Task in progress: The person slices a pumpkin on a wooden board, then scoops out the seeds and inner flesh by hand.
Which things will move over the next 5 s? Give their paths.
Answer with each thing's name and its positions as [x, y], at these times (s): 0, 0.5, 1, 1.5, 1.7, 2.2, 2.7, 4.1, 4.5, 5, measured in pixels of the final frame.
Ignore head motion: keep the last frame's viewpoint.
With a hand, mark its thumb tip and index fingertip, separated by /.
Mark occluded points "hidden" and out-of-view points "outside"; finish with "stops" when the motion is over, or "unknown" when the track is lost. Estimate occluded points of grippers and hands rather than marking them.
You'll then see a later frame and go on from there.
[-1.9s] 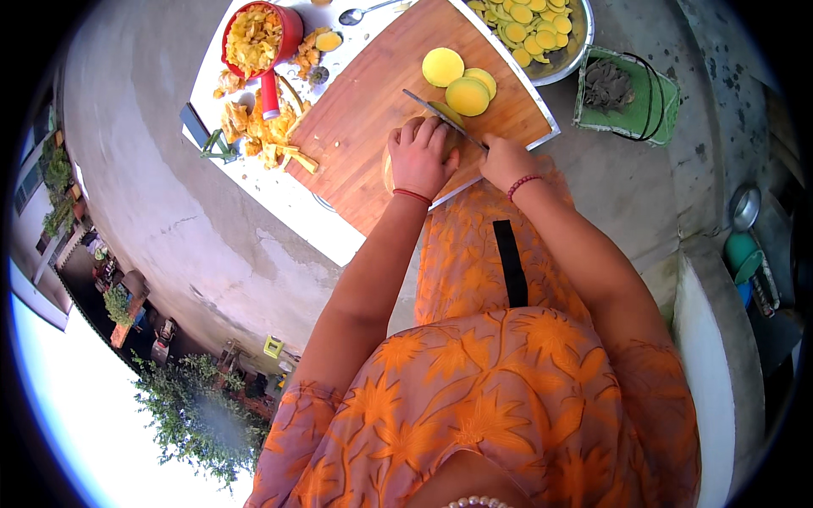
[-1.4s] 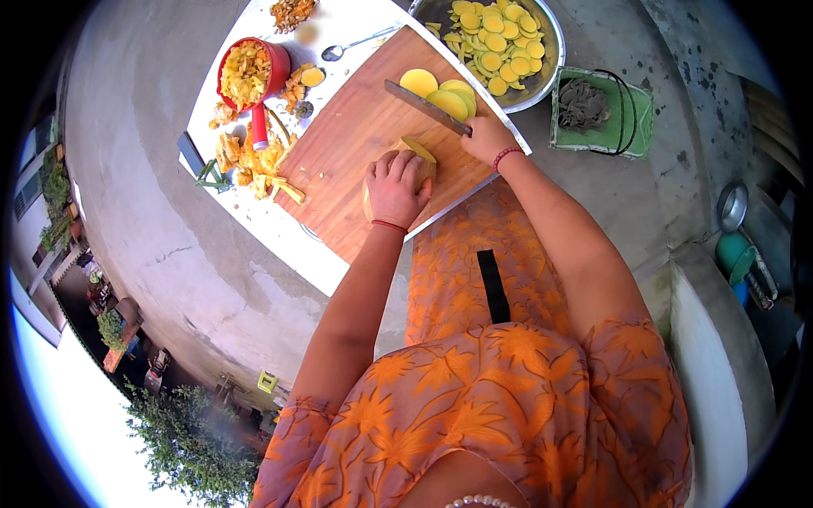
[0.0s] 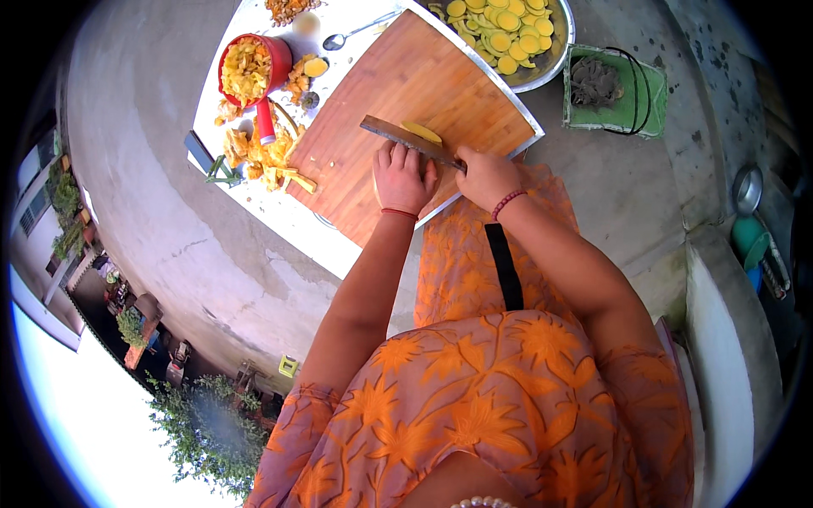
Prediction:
cleaver with wooden handle: [413, 141] [420, 146] [424, 137] [422, 134] [426, 152] [416, 144] [410, 129] [430, 149] [418, 130] [417, 151]
right hand: [461, 172]/[462, 162] [466, 180]/[469, 175] [466, 171]/[466, 163] [465, 164]/[468, 160] [474, 184]/[480, 182] [466, 180]/[471, 176] [451, 155]/[456, 152] [468, 176]/[470, 170] [458, 164]/[459, 154] [464, 184]/[468, 180]

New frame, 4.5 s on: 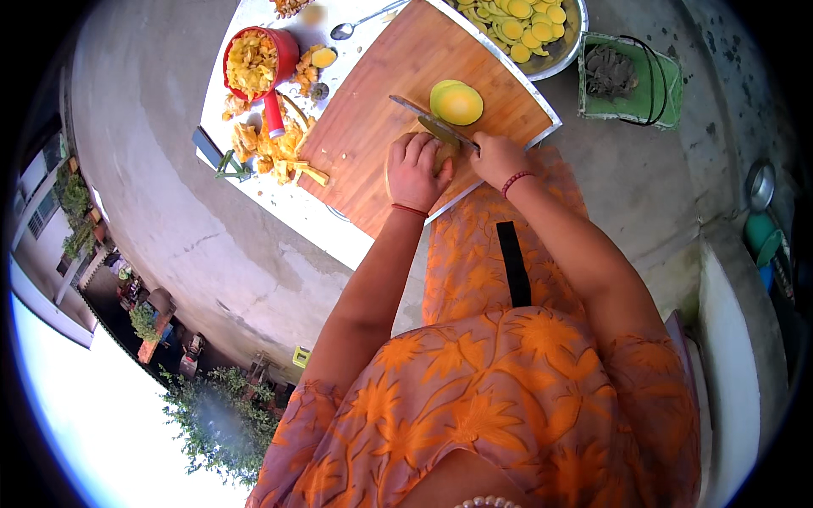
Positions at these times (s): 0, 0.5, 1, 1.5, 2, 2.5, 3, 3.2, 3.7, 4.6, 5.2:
cleaver with wooden handle: [433, 121] [433, 143] [415, 120] [422, 125] [497, 38] [424, 141] [481, 114] [479, 108] [424, 172] [409, 112] [416, 66]
tan pumpkin: [423, 157] [422, 156] [422, 152] [420, 159] [430, 160] [404, 164] [408, 152] [407, 157] [404, 173] [428, 135] [412, 112]
round yellow pumpkin slices: [456, 103] [456, 103] [456, 103] [456, 103] [519, 36] hidden hidden hidden hidden hidden hidden
left hand: [445, 158]/[439, 141] [442, 159]/[431, 143] [446, 157]/[436, 140] [444, 161]/[437, 145] [435, 171]/[411, 153] [386, 188]/[403, 171] [445, 160]/[393, 137] [447, 160]/[385, 156] [395, 191]/[337, 192] [466, 164]/[395, 156] [423, 143]/[371, 98]
right hand: [474, 155]/[476, 146] [482, 177]/[486, 172] [463, 150]/[466, 145] [468, 154]/[468, 146] [527, 77]/[533, 72] [477, 168]/[481, 160] [523, 157]/[532, 154] [528, 162]/[536, 153] [484, 185]/[481, 165] [452, 150]/[460, 152] [452, 112]/[455, 104]

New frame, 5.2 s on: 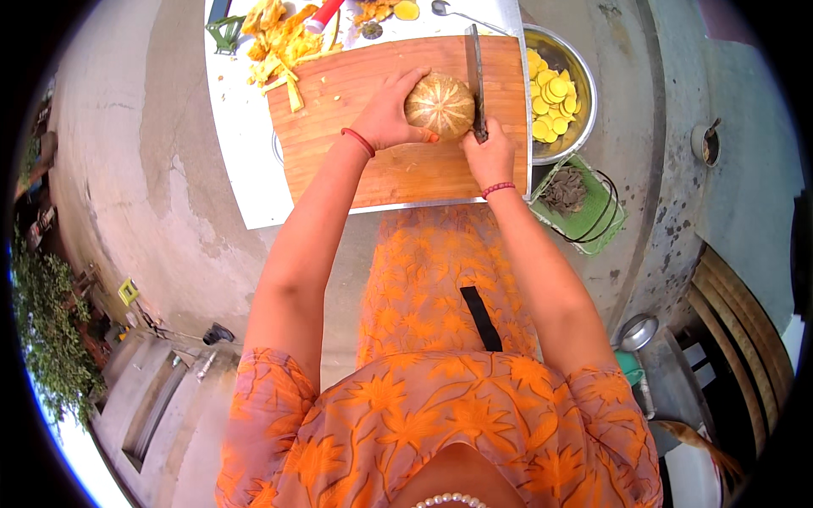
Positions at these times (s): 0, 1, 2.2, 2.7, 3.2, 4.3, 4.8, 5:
cleaver with wooden handle: [475, 79] [454, 90] [458, 124] [448, 98] [497, 131] [452, 82] [435, 102] [414, 125]
tan pumpkin: [440, 107] [399, 139] [447, 146] [451, 144] [430, 146] [410, 155] [402, 107] [402, 107]
left hand: [434, 136]/[429, 68] [402, 182]/[370, 113] [453, 173]/[435, 119] [458, 170]/[432, 118] [440, 176]/[400, 123] [430, 203]/[376, 143] [383, 143]/[373, 85] [340, 127]/[327, 72]
right hand: [469, 132]/[474, 128] [439, 139]/[444, 131] [475, 185]/[479, 173] [471, 151]/[474, 145] [536, 160]/[536, 159] [455, 144]/[453, 135] [478, 159]/[477, 144] [483, 155]/[480, 137]

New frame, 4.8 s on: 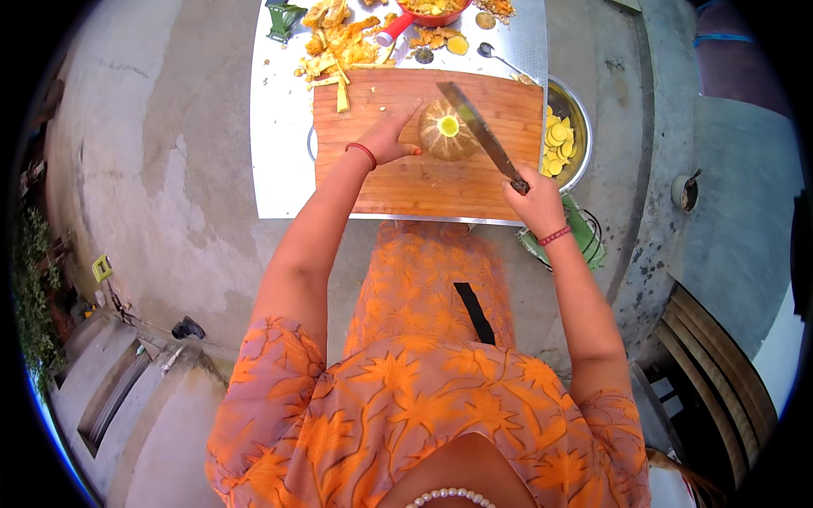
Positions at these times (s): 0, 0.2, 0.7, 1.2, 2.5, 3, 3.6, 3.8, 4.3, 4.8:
cleaver with wooden handle: [480, 131] [460, 147] [463, 134] [456, 135] [459, 145] [477, 134] [476, 131] [492, 99] [488, 93] [488, 93]
pumpkin half: hidden hidden hidden hidden hidden [454, 143] [454, 143] [454, 143] [450, 143] [436, 171]
pumpkin half: hidden hidden hidden hidden hidden [463, 109] [367, 97] [350, 110] stops
left hand: [422, 157]/[422, 104] [395, 134]/[398, 82] [416, 126]/[412, 118] [405, 128]/[402, 125] [414, 136]/[417, 129] [457, 122]/[467, 87] [355, 114]/[346, 111] [347, 132]/[335, 126] [430, 145]/[426, 148] [418, 189]/[414, 161]
right hand: [508, 184]/[508, 171] [515, 181]/[513, 166] [511, 155]/[507, 145] [524, 154]/[524, 146] [508, 151]/[507, 146] [502, 140]/[501, 136] [516, 155]/[516, 145] [512, 145]/[520, 134] [460, 153]/[463, 143] [470, 181]/[468, 167]

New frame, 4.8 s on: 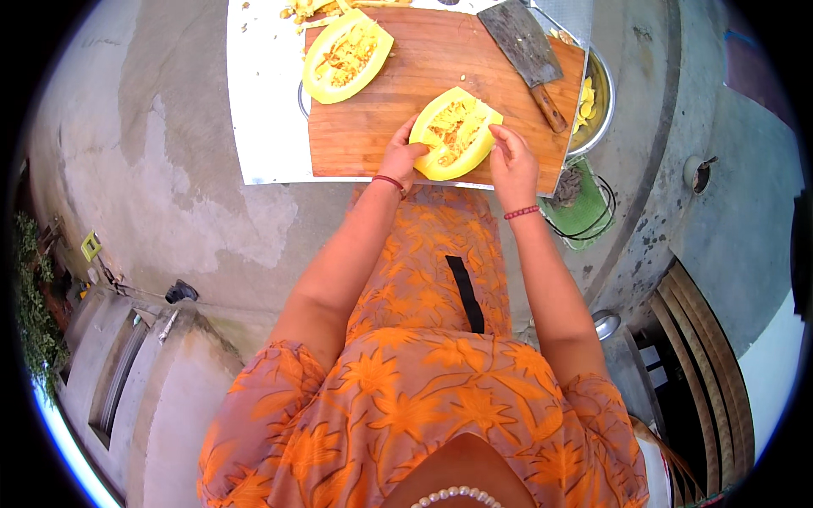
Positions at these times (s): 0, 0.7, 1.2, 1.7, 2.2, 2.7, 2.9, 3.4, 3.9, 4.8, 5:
pumpkin half: [455, 133] [437, 122] [441, 109] [441, 107] [441, 102] [447, 92] [452, 89] [454, 91] [452, 87] [456, 78] [466, 69]
left hand: [430, 149]/[424, 116] [398, 85]/[397, 77] [430, 123]/[409, 110] [422, 120]/[409, 110] [413, 107]/[404, 102] [426, 97]/[413, 87] [432, 97]/[417, 84] [433, 99]/[416, 86] [439, 101]/[417, 87] [435, 76]/[422, 70] [433, 52]/[447, 58]
right hand: [495, 148]/[493, 131] [467, 144]/[459, 125] [463, 151]/[430, 92] [458, 148]/[436, 106] [453, 148]/[447, 135] [486, 117]/[473, 72] [490, 115]/[475, 77] [471, 142]/[463, 120] [453, 99]/[459, 98] [476, 114]/[467, 62] [487, 118]/[472, 53]

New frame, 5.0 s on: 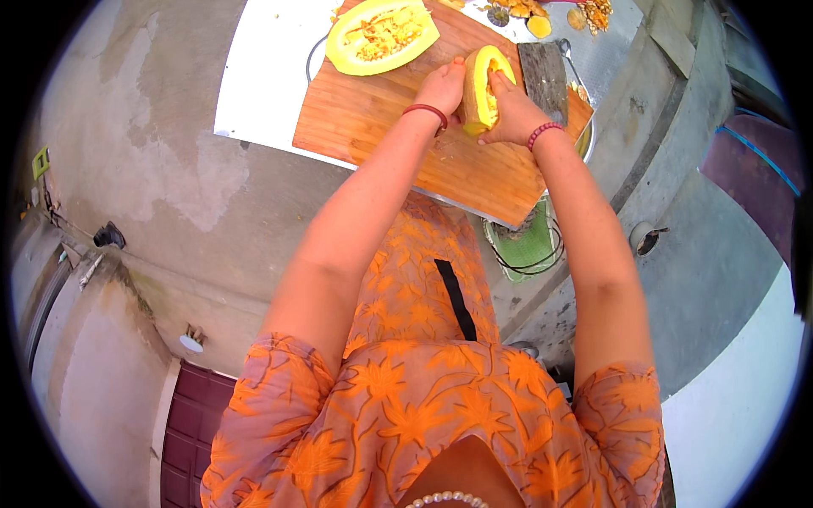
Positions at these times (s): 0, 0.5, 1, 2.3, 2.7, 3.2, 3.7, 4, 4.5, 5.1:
pumpkin half: [486, 89] [485, 90] [474, 90] [458, 80] [446, 88] [445, 99] [445, 99] [448, 95] [457, 88] [496, 79]
clump of pumpkin seeds and pulp: [468, 118] [452, 117] [436, 116] [483, 145] [519, 124] [580, 13] outside hidden hidden hidden
left hand: [461, 61]/[467, 71] [471, 83]/[450, 73] [444, 75]/[432, 69] [431, 62]/[416, 65] [420, 80]/[410, 80] [394, 126]/[363, 91] [415, 136]/[367, 96] [407, 104]/[398, 85] [441, 100]/[421, 72] [358, 59]/[343, 46]
right hand: [485, 140]/[493, 74] [477, 113]/[476, 95] [448, 115]/[445, 112] [486, 145]/[482, 139] [497, 120]/[506, 111] outside outside [494, 61]/[486, 50] [428, 83]/[438, 73] [414, 59]/[411, 32]

